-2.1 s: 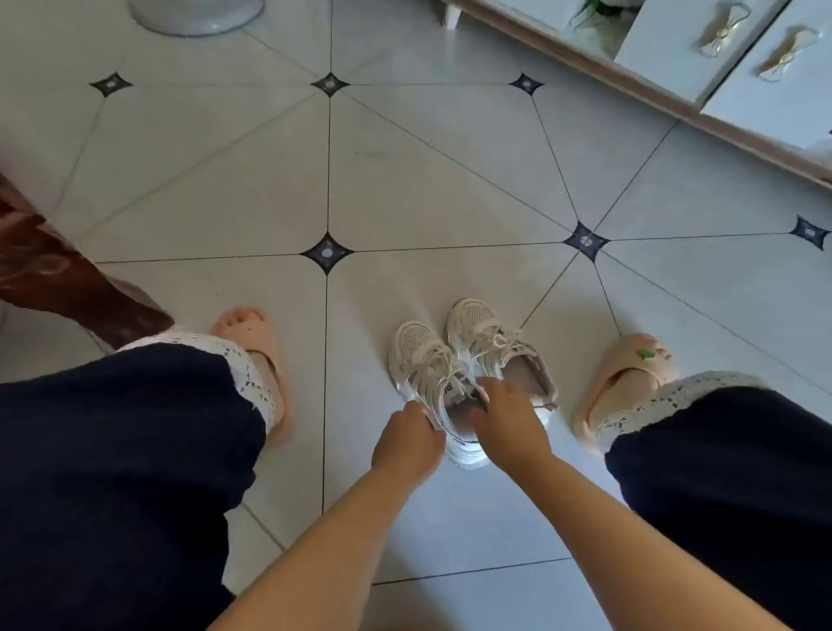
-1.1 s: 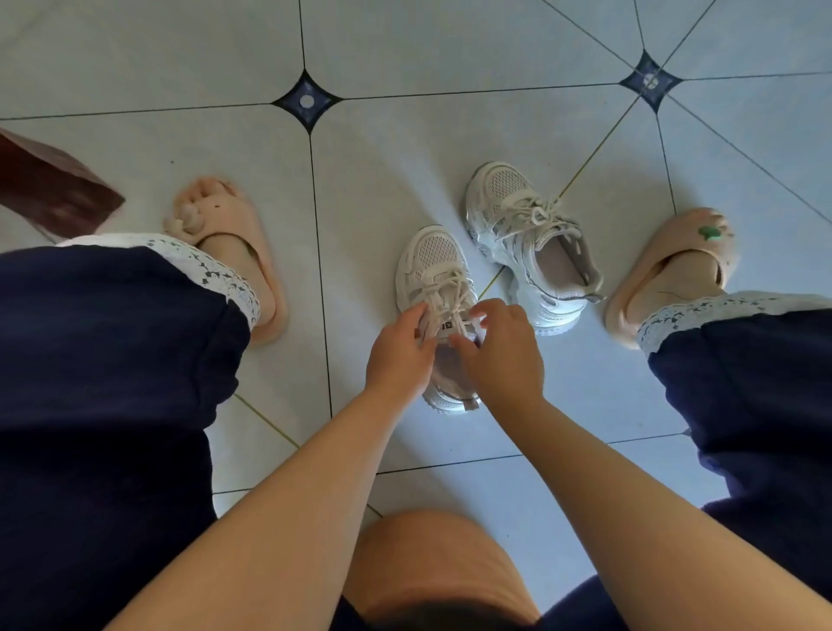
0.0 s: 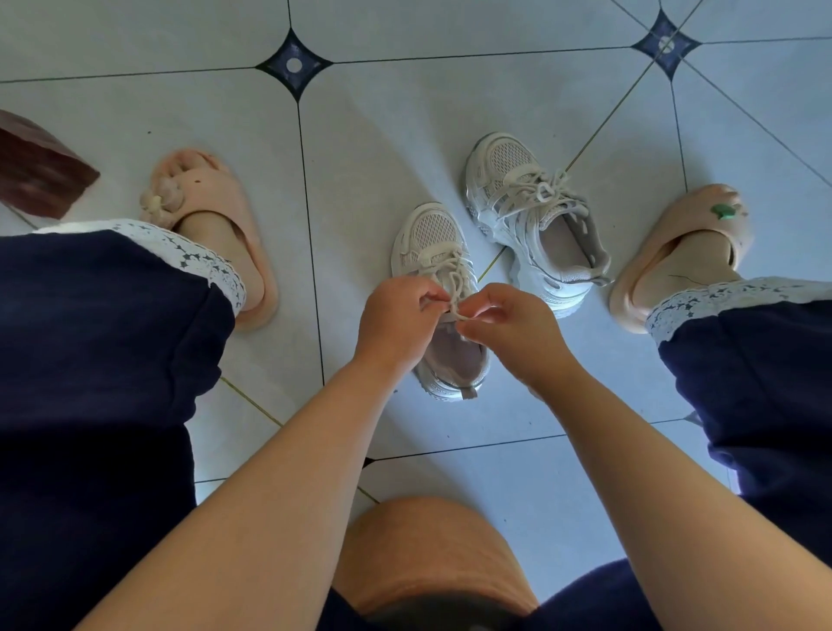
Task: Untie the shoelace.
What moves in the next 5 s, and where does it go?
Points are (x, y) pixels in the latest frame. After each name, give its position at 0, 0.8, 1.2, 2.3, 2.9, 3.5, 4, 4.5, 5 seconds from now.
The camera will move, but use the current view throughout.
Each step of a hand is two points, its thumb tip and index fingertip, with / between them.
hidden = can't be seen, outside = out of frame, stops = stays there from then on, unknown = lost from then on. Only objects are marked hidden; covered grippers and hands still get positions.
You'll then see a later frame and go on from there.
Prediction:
white lace-up sneaker: (445, 299) (445, 299) (444, 300) (443, 301) (412, 310) (408, 304) (412, 300) (423, 321) (415, 324)
left hand: (442, 295)/(448, 293) (442, 307)/(450, 301) (448, 307)/(454, 304) (437, 306)/(438, 300) (396, 280)/(388, 261) (349, 240)/(347, 229) (400, 305)/(388, 273) (399, 324)/(389, 314) (387, 326)/(374, 321)
right hand: (457, 326)/(459, 317) (461, 299)/(451, 295) (468, 304)/(460, 296) (475, 293)/(481, 256) (498, 261)/(498, 263) (449, 257)/(449, 269) (429, 308)/(444, 284) (449, 335)/(462, 293) (472, 302)/(474, 303)

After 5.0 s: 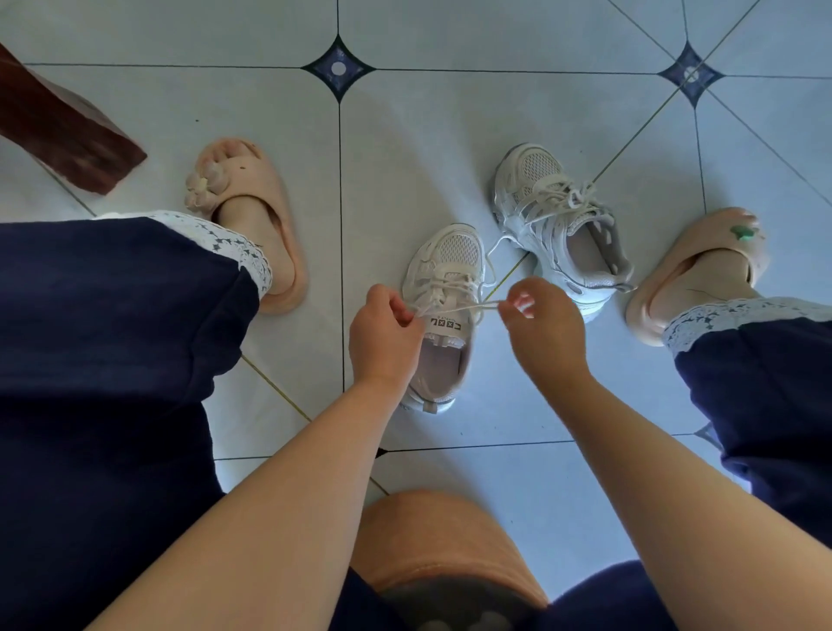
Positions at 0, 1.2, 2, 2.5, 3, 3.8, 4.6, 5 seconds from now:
white lace-up sneaker: (443, 316) (441, 323) (450, 321) (430, 325) (436, 341) (435, 338) (442, 337) (433, 339)
left hand: (415, 317)/(404, 311) (422, 323)/(415, 315) (450, 320)/(453, 312) (393, 296)/(391, 295) (460, 320)/(451, 323) (473, 344)/(458, 324) (455, 330)/(423, 299) (414, 327)/(409, 314)
right hand: (500, 299)/(503, 300) (453, 315)/(454, 300) (453, 332)/(478, 334) (466, 317)/(471, 321) (464, 331)/(465, 334) (464, 329)/(471, 333) (464, 325)/(482, 324) (430, 319)/(430, 305)

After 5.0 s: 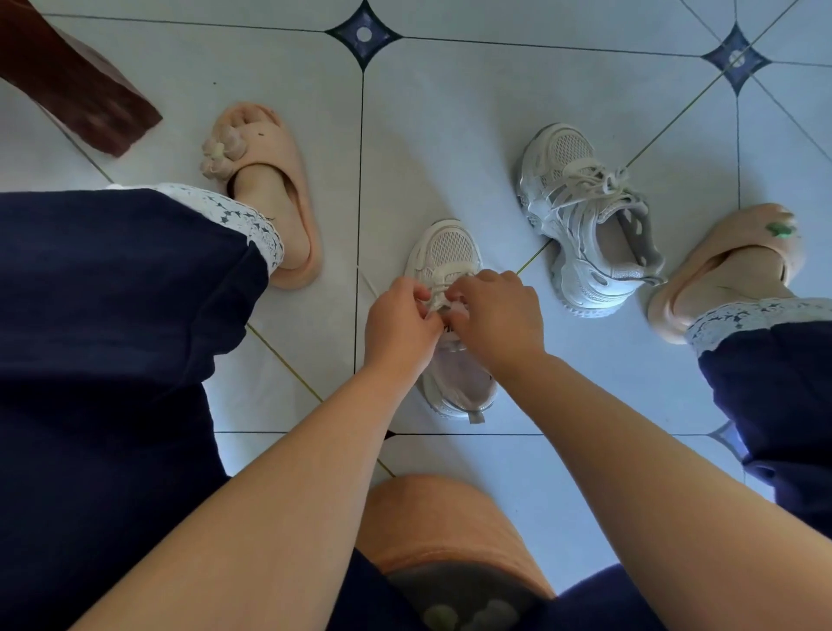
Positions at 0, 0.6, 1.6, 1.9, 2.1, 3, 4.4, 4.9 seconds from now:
white lace-up sneaker: (450, 323) (451, 335) (454, 337) (448, 333) (447, 333) (461, 323) (463, 335) (459, 339)
left hand: (431, 309)/(427, 296) (442, 313)/(445, 299) (472, 314)/(475, 318) (460, 307)/(461, 300) (458, 297)/(459, 298) (449, 302)/(434, 306) (447, 316)/(438, 315) (444, 314)/(443, 309)
right hand: (448, 302)/(448, 288) (466, 326)/(469, 300) (487, 321)/(510, 283) (466, 331)/(497, 294) (463, 319)/(467, 310) (528, 277)/(520, 274) (572, 232)/(580, 251) (451, 309)/(446, 304)

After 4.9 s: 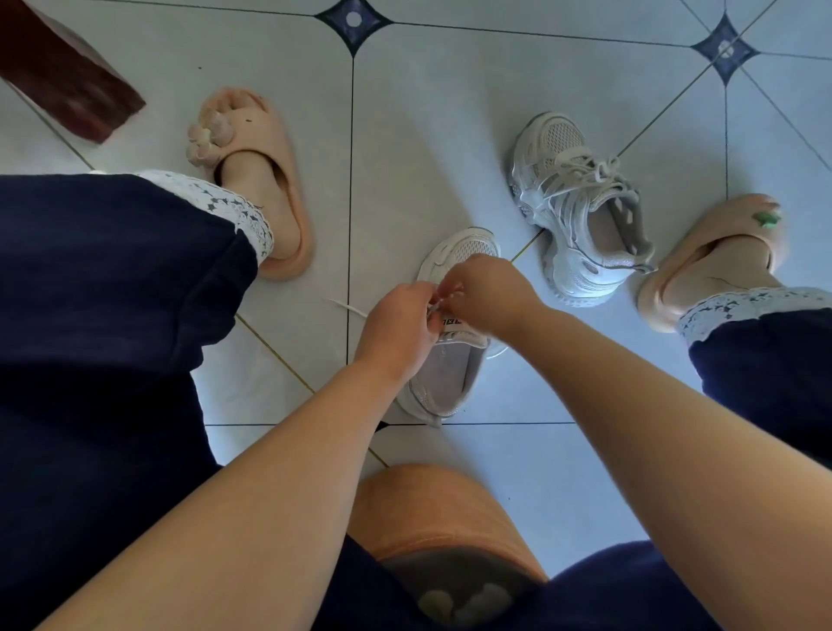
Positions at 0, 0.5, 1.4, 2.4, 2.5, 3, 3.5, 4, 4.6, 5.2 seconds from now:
left hand: (437, 303)/(436, 298) (440, 313)/(434, 310) (442, 324)/(444, 317) (431, 316)/(428, 293) (429, 315)/(428, 292) (430, 315)/(430, 293) (438, 316)/(434, 288) (434, 315)/(455, 303) (457, 346)/(461, 328) (438, 338)/(445, 320)
right hand: (444, 298)/(439, 293) (453, 309)/(450, 288) (445, 317)/(449, 310) (500, 283)/(499, 283) (510, 285)/(507, 282) (567, 254)/(562, 250) (448, 294)/(448, 292) (535, 232)/(545, 183) (476, 330)/(478, 330) (467, 328)/(471, 316)

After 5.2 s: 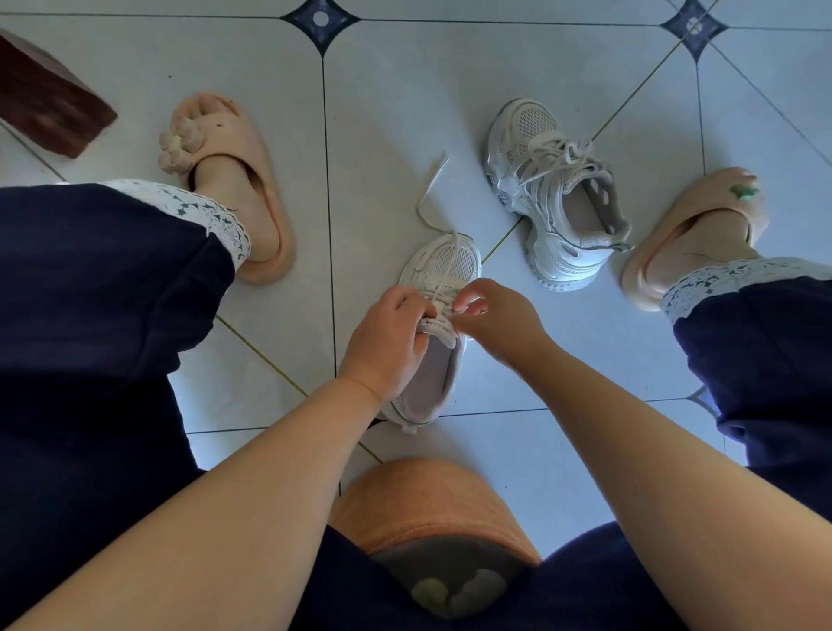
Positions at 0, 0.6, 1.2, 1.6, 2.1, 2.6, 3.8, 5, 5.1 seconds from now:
white lace-up sneaker: (437, 328) (436, 331) (445, 339) (441, 335) (425, 320) (434, 239) hidden outside outside
left hand: (421, 329)/(427, 311) (416, 338)/(426, 317) (440, 341)/(433, 311) (420, 329)/(426, 294) (415, 290)/(409, 271) (412, 219)/(407, 196) unknown
right hand: (449, 318)/(452, 305) (457, 311)/(454, 306) (466, 314)/(467, 319) (464, 295)/(457, 301) (454, 303)/(452, 291) (461, 220)/(473, 220) unknown

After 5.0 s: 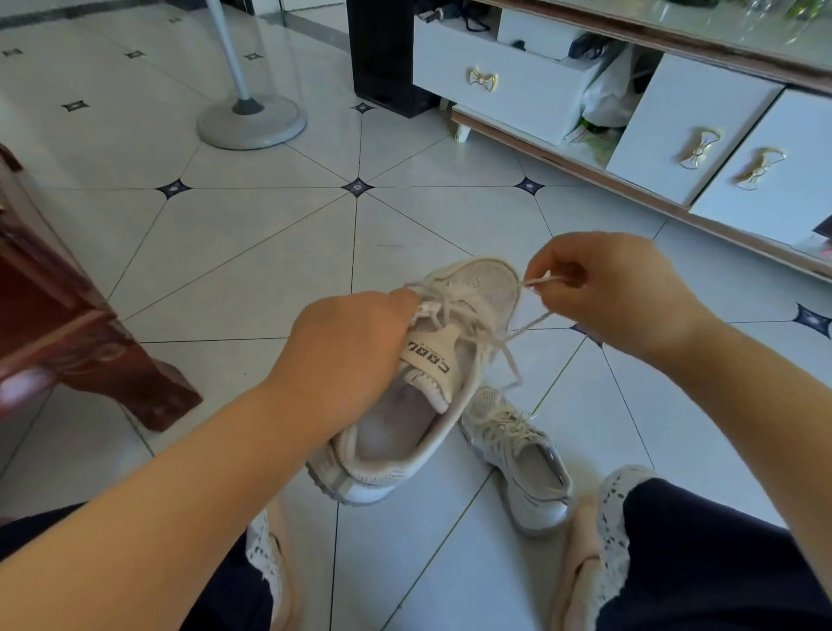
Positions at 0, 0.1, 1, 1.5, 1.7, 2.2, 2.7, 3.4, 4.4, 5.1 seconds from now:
white lace-up sneaker: (426, 367) (429, 376) (391, 379) (410, 406) (388, 413) (403, 428) (402, 432) (400, 442) (393, 430) (382, 411)
left hand: (408, 310)/(410, 304) (408, 326)/(411, 322) (357, 331)/(367, 320) (399, 334)/(388, 345) (384, 345)/(380, 347) (425, 354)/(439, 334) (397, 368)/(412, 364) (411, 371)/(424, 373) (389, 362)/(400, 357) (386, 330)/(392, 326)
right hand: (551, 283)/(531, 286) (562, 268)/(538, 266) (616, 309)/(629, 323) (637, 256)/(651, 283) (639, 318)/(678, 316) (416, 372)/(423, 341) (459, 343)/(451, 354) (432, 363)/(426, 359) (586, 258)/(582, 253) (428, 404)/(428, 387)

